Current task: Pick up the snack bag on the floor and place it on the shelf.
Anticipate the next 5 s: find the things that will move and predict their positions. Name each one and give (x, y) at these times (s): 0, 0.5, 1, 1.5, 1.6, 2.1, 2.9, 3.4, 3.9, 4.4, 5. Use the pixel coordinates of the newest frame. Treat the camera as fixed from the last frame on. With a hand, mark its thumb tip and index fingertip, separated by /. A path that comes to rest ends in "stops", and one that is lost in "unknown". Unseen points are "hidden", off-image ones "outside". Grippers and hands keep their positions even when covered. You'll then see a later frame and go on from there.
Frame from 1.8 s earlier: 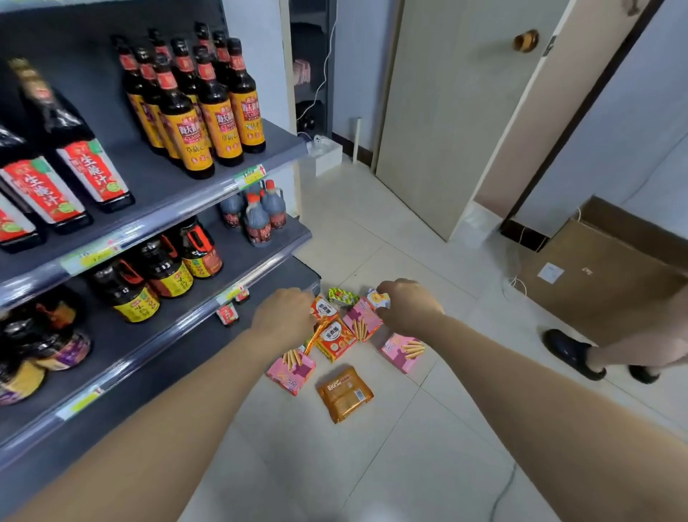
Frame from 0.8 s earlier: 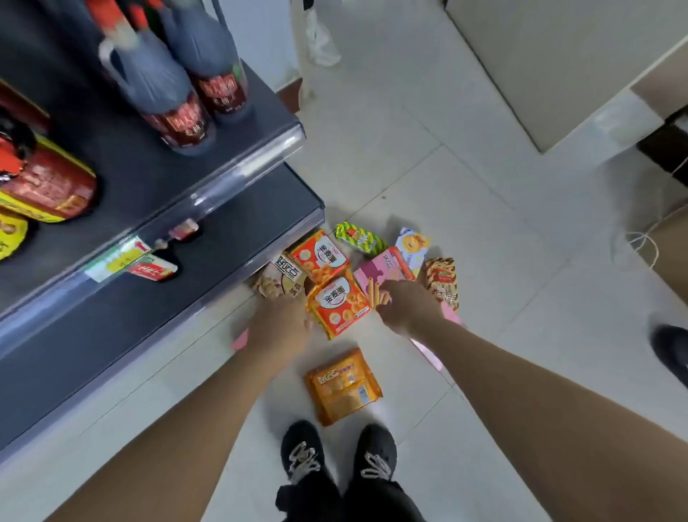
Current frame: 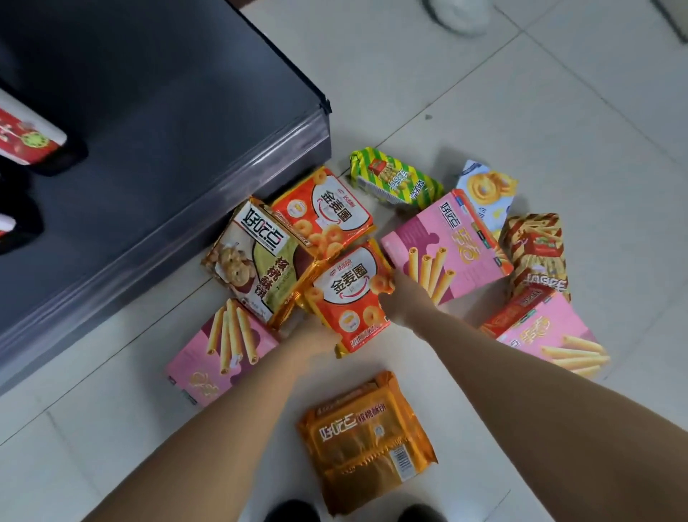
left hand: (342, 329)/(334, 314) (331, 331)/(320, 319) unknown
right hand: (383, 294)/(388, 277) (420, 268)/(419, 264) unknown

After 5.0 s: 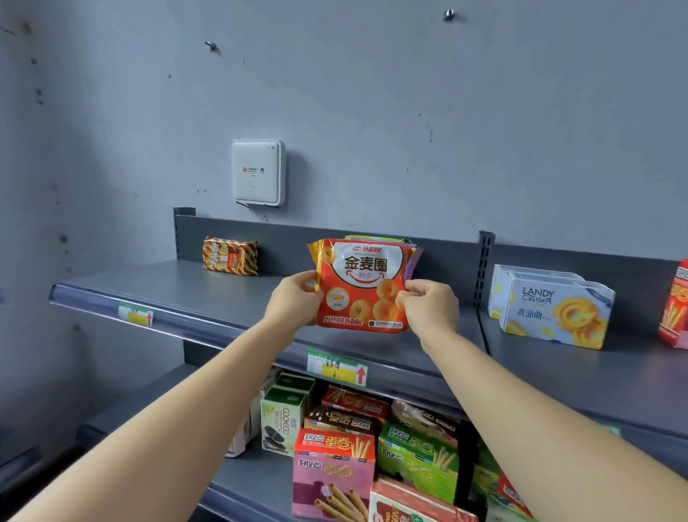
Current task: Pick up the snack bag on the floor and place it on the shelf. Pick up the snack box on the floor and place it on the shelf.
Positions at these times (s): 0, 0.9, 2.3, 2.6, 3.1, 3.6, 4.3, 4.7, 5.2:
left hand: (321, 286)/(319, 270) (339, 286)/(333, 271) outside unknown

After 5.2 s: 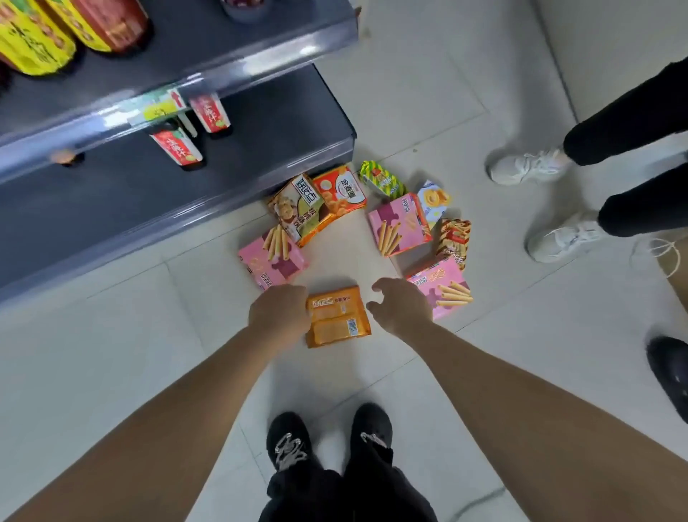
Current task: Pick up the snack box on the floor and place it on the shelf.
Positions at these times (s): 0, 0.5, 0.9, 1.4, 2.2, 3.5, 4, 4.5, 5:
golden walnut cookie bag: (337, 316) (333, 316) (333, 317) (342, 299) (238, 308) hidden hidden hidden hidden
left hand: (309, 302)/(302, 293) (313, 324)/(307, 325) (321, 318)/(322, 313) (326, 305)/(333, 292) (221, 207)/(215, 194) unknown
right hand: (375, 299)/(372, 287) (354, 318)/(354, 313) (338, 309)/(353, 299) (337, 296)/(350, 286) (225, 256)/(224, 248) unknown

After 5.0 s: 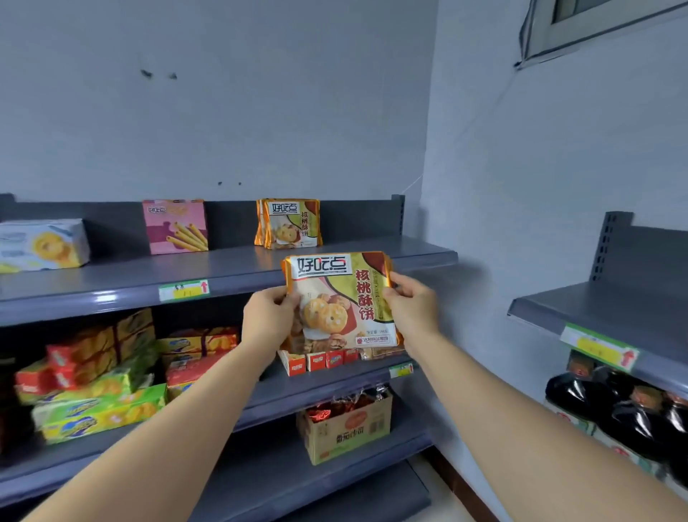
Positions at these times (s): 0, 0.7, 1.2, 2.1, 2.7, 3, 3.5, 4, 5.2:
golden walnut cookie bag: (341, 302) (294, 227) (291, 226) (290, 225) (278, 224) (278, 224) hidden hidden hidden
left hand: (294, 287)/(303, 289) (257, 222)/(270, 226) (272, 224)/(275, 225) (272, 236)/(264, 222) (305, 245)/(304, 235) (341, 275)/(346, 267) (418, 379)/(428, 363) outside unknown
right hand: (387, 287)/(389, 271) (328, 222)/(328, 212) (315, 225)/(317, 215) (310, 230)/(316, 220) (342, 253)/(350, 245) (379, 288)/(390, 277) (481, 431)/(501, 414) outside unknown

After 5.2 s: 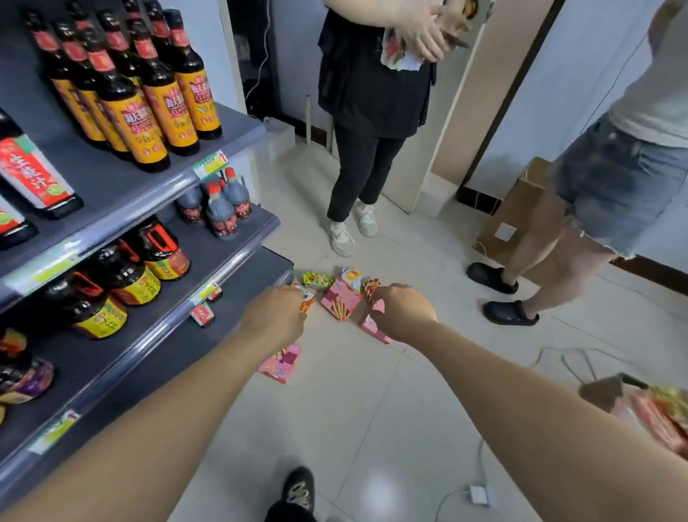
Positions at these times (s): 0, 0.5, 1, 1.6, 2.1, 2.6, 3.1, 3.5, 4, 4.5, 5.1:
pink egg roll box: (376, 324) (376, 324) (376, 324) (376, 324) (379, 323) (360, 302) (324, 258) (285, 228) (157, 258) hidden hidden
left hand: (302, 308)/(297, 303) (347, 267)/(346, 261) (374, 274)/(369, 273) (369, 320)/(364, 320) (373, 330)/(373, 325) (352, 279)/(337, 301) (309, 244)/(320, 264) (245, 203)/(270, 218) (75, 262)/(54, 289) unknown
right hand: (377, 307)/(373, 300) (401, 271)/(401, 265) (415, 272)/(412, 268) (394, 306)/(393, 303) (390, 309)/(387, 308) (375, 283)/(373, 286) (328, 235)/(333, 241) (293, 205)/(294, 215) (174, 215)/(161, 213) unknown

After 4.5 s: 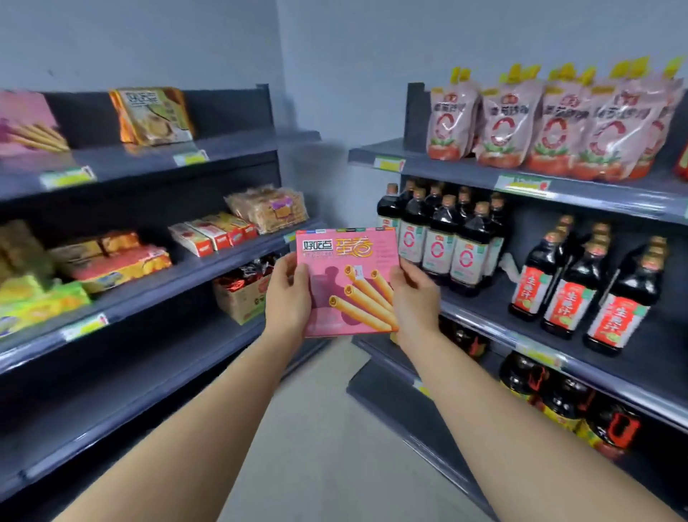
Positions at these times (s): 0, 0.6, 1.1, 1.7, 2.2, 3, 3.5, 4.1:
pink egg roll box: (348, 282) (167, 201) (80, 152) (37, 114) (31, 118) (25, 117) (21, 116) (2, 114)
left hand: (303, 263)/(304, 256) (118, 202)/(116, 188) (27, 155)/(25, 149) outside outside/(2, 112) (12, 136)/outside (5, 127)/outside (96, 130)/(103, 125)
right hand: (394, 267)/(394, 255) (213, 185)/(215, 183) (122, 141)/(124, 138) (76, 110)/(78, 105) (61, 114)/(61, 110) (54, 123)/(55, 110) (74, 127)/(78, 112) (131, 137)/(140, 127)

